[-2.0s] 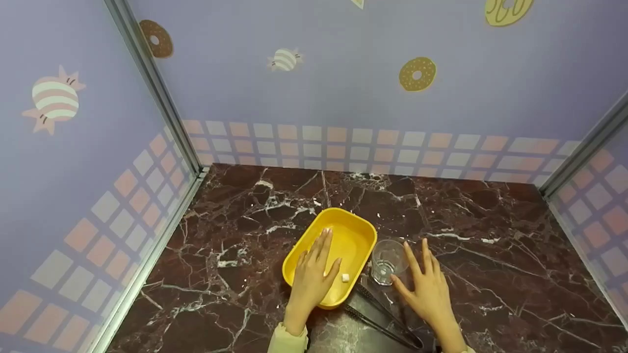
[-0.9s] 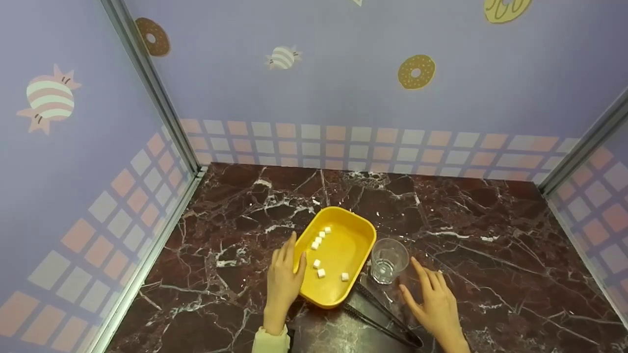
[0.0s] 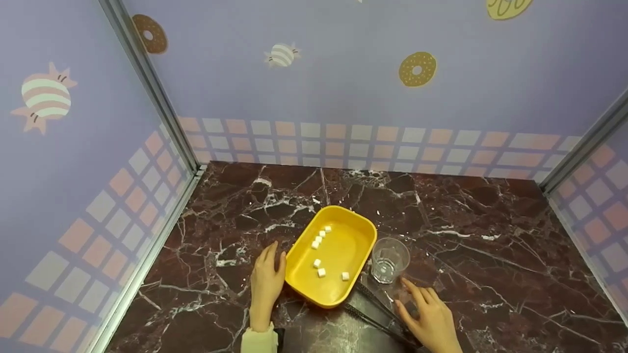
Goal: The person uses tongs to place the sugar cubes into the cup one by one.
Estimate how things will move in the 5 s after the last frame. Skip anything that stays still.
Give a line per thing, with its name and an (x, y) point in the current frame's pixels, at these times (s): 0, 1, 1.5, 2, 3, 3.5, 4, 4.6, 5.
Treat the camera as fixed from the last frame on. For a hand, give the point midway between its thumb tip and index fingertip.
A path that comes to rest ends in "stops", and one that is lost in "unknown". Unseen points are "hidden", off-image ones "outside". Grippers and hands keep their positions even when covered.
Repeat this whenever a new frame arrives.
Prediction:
black metal tongs: (381, 317) (381, 317) (381, 317) (374, 313) (375, 312) (381, 313) (389, 313) (400, 304) (401, 297)
right hand: (396, 287) (382, 300) (377, 302) (372, 307) (379, 311) (387, 316) (396, 314) (403, 310) (404, 302)

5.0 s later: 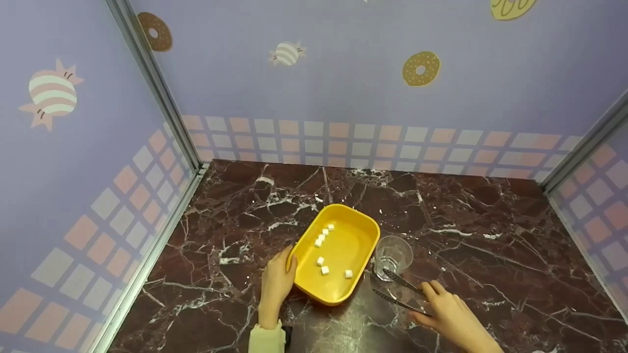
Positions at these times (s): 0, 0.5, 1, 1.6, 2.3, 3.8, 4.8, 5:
black metal tongs: (405, 294) (396, 279) (383, 265) (364, 256) (341, 254) (333, 260) stops
right hand: (408, 299) (400, 284) (389, 272) (369, 258) (346, 256) (337, 261) stops

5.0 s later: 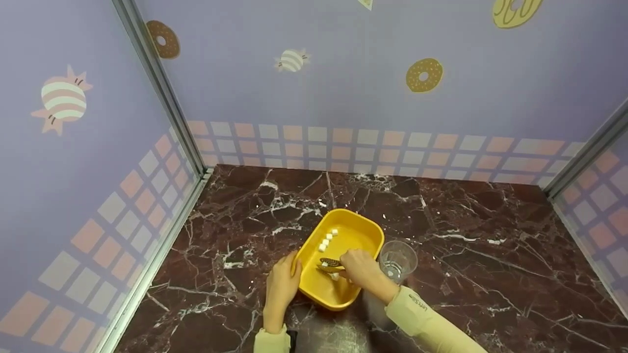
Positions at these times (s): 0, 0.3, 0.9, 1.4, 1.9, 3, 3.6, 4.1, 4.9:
black metal tongs: (336, 266) (336, 264) (341, 258) (351, 252) (369, 244) (415, 249) (417, 255) (418, 255) (411, 248)
white sugar cube: (325, 264) (326, 262) (330, 256) (338, 250) (354, 240) (398, 242) (401, 250) (392, 272) (392, 272)
right hand: (340, 268) (343, 265) (347, 260) (356, 256) (373, 249) (420, 257) (423, 262) (425, 264) (418, 258)

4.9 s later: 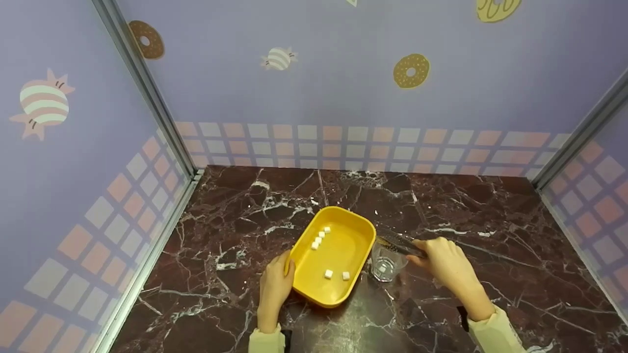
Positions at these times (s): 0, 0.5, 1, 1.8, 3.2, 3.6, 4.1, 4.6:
black metal tongs: (401, 243) (395, 244) (379, 246) (355, 253) (339, 268) stops
right hand: (408, 253) (401, 254) (386, 253) (356, 254) (344, 271) stops

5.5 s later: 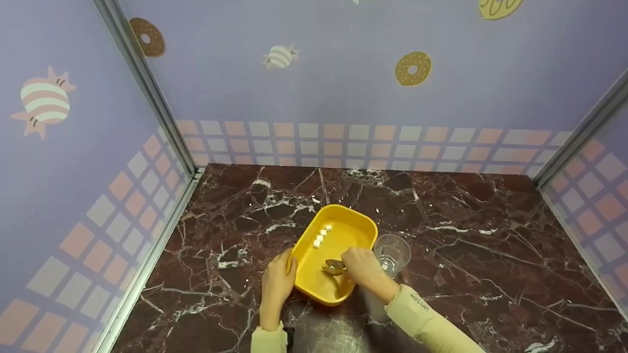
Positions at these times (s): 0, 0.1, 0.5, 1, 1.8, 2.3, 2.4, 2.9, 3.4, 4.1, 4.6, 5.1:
black metal tongs: (338, 268) (338, 268) (338, 266) (342, 264) (364, 249) (392, 240) (397, 240) (407, 247) (409, 251) (405, 245) (393, 239) (376, 238)
white sugar cube: (332, 269) (332, 269) (332, 266) (332, 263) (351, 246) (376, 235) (381, 234) (391, 243) (390, 264) hidden hidden hidden
right hand: (348, 266) (348, 266) (346, 266) (348, 265) (369, 255) (394, 247) (401, 247) (412, 252) (412, 252) (407, 248) (395, 244) (380, 244)

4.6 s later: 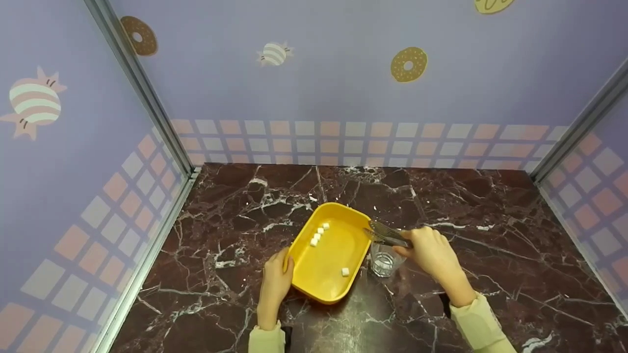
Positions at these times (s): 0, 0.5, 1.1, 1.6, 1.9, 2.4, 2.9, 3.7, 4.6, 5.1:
black metal tongs: (390, 236) (373, 236) (354, 249) (350, 257) (349, 262) (344, 266) (344, 267) (347, 260) (373, 238) (398, 235)
white sugar cube: (345, 271) (345, 271) (345, 271) (345, 271) (345, 271) (345, 271) (343, 268) (340, 260) (358, 234) (382, 229)
right hand: (392, 242) (376, 242) (360, 251) (357, 258) (355, 262) (348, 256) (350, 252) (354, 257) (376, 243) (403, 242)

